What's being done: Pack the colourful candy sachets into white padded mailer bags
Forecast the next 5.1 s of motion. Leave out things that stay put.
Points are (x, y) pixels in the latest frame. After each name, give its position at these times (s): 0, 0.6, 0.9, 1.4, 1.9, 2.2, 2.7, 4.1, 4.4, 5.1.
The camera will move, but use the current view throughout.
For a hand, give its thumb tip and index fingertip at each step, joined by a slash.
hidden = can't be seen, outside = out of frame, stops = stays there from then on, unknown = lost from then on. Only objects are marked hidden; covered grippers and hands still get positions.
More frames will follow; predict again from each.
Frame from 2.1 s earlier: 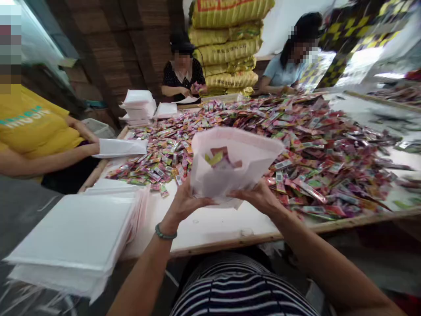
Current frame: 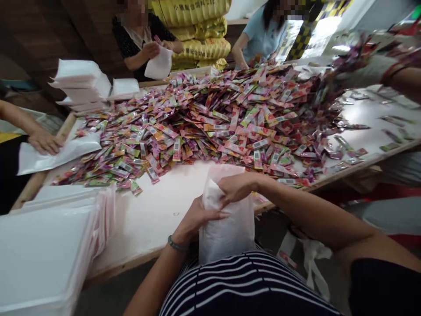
white padded mailer bag: (227, 218) (225, 211) (227, 216) (231, 213) (226, 210) (226, 215) (228, 220) (384, 52) (377, 84) (377, 84)
left hand: (228, 217)/(226, 201) (206, 177)/(209, 178) (209, 177)/(213, 173) (213, 176)/(215, 171) (220, 188)/(212, 176) (211, 188)/(207, 185) (199, 197)/(208, 190) unknown
right hand: (219, 212)/(221, 204) (218, 169)/(223, 172) (213, 163)/(208, 163) (240, 147)/(232, 149) (245, 191)/(238, 182) (226, 188)/(227, 185) (244, 197)/(235, 196) (381, 71)/(361, 87) (303, 130)/(294, 136) (216, 185)/(208, 179)

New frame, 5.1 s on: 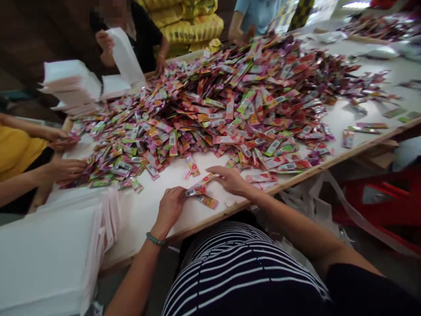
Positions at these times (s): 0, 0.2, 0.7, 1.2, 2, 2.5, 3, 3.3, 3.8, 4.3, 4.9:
bunch of colourful candy sachets: (201, 190) (199, 190) (207, 199) (216, 197) (216, 199) (206, 203) (214, 204) (206, 209) (206, 209) (203, 213) (206, 208)
left hand: (184, 197)/(187, 192) (179, 192)/(185, 183) (187, 180)/(186, 172) (223, 206)/(228, 198) (208, 200)/(210, 197) (193, 200)/(187, 183) (206, 210)/(210, 199) (195, 212)/(201, 204) (197, 215)/(203, 205) (209, 179)/(204, 182) (195, 204)/(197, 206)
right hand: (212, 178)/(204, 172) (237, 168)/(227, 166) (204, 174)/(201, 172) (260, 172)/(255, 170) (217, 172)/(214, 171) (201, 190)/(196, 187) (257, 200)/(252, 204) (257, 170)/(253, 168) (204, 163)/(202, 161) (210, 157)/(214, 155) (186, 184)/(181, 179)

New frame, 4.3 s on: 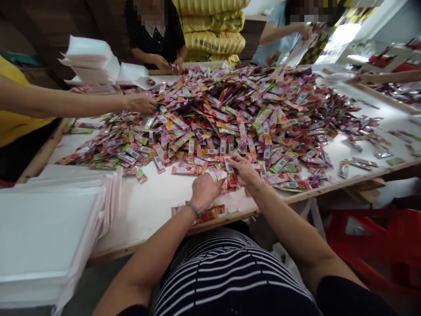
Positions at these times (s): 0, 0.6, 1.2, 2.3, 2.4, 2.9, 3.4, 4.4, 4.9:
white padded mailer bag: (45, 233) (45, 233) (45, 233) (14, 249) outside (143, 190) (146, 186) (185, 185) (164, 187)
bunch of colourful candy sachets: (205, 213) (209, 209) (205, 206) (194, 210) (196, 203) (196, 189) (201, 188) (173, 175) (156, 156)
left hand: (218, 181)/(210, 183) (200, 203)/(202, 205) (199, 219)/(198, 200) (70, 248)/(74, 228) (55, 248)/(68, 227) (176, 196)/(180, 191) (188, 194)/(192, 183) (163, 167)/(161, 149) (142, 165)/(142, 152)
right hand: (225, 159)/(227, 158) (195, 181)/(190, 176) (200, 189)/(196, 188) (208, 214)/(192, 202) (208, 209)/(196, 196) (204, 198)/(196, 185) (206, 194)/(194, 186) (187, 163)/(160, 164) (170, 186)/(155, 141)

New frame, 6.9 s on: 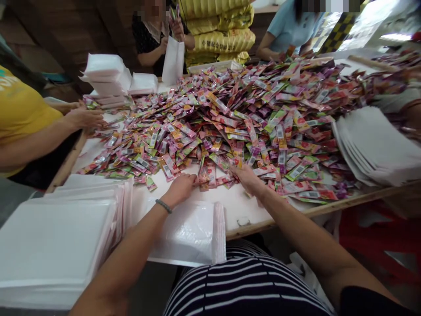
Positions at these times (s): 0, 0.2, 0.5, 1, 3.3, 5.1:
white padded mailer bag: (187, 233) (187, 233) (187, 233) (187, 233) (176, 230) (214, 185)
bunch of colourful candy sachets: (210, 178) (200, 176) (191, 175) (197, 176) (233, 195) (212, 180)
left hand: (192, 184)/(195, 183) (184, 190)/(186, 189) (176, 188)/(178, 187) (200, 174)/(195, 181) (210, 236)/(215, 232) (202, 207)/(186, 191)

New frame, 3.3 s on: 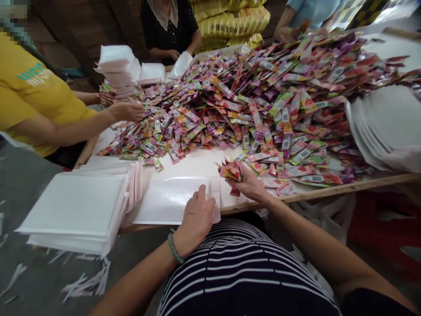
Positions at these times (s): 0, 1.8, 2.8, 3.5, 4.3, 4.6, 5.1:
white padded mailer bag: (178, 200) (205, 152) (224, 164) (234, 198) (236, 195) (235, 197) (239, 200)
bunch of colourful candy sachets: (231, 174) (208, 154) (219, 173) hidden hidden hidden hidden
left hand: (208, 208)/(212, 205) (195, 172)/(182, 158) (220, 193)/(214, 166) (222, 161)/(223, 159) (220, 163)/(220, 159) (228, 173)/(224, 164) (216, 182)/(227, 174)
right hand: (228, 180)/(229, 171) (208, 179)/(213, 160) (230, 177)/(228, 164) (246, 152)/(249, 144) (274, 185)/(272, 180) (237, 173)/(235, 167) (257, 178)/(250, 178)

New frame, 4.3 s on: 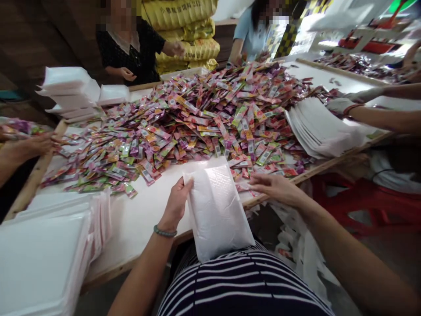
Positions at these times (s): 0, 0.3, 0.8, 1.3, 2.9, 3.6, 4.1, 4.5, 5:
white padded mailer bag: (217, 209) (217, 212) (221, 215) (222, 217) hidden hidden hidden hidden hidden
bunch of colourful candy sachets: hidden hidden hidden hidden hidden (174, 186) (188, 198) (195, 194) (197, 198)
left hand: (198, 179)/(197, 175) (207, 188)/(203, 179) (197, 198)/(207, 189) (197, 205)/(198, 191) (183, 195)/(179, 191) (178, 192)/(173, 183) (163, 202)/(168, 190) (188, 201)/(180, 200) (201, 207)/(192, 199)
right hand: (249, 191)/(247, 187) (216, 186)/(213, 180) (235, 187)/(229, 188) unknown

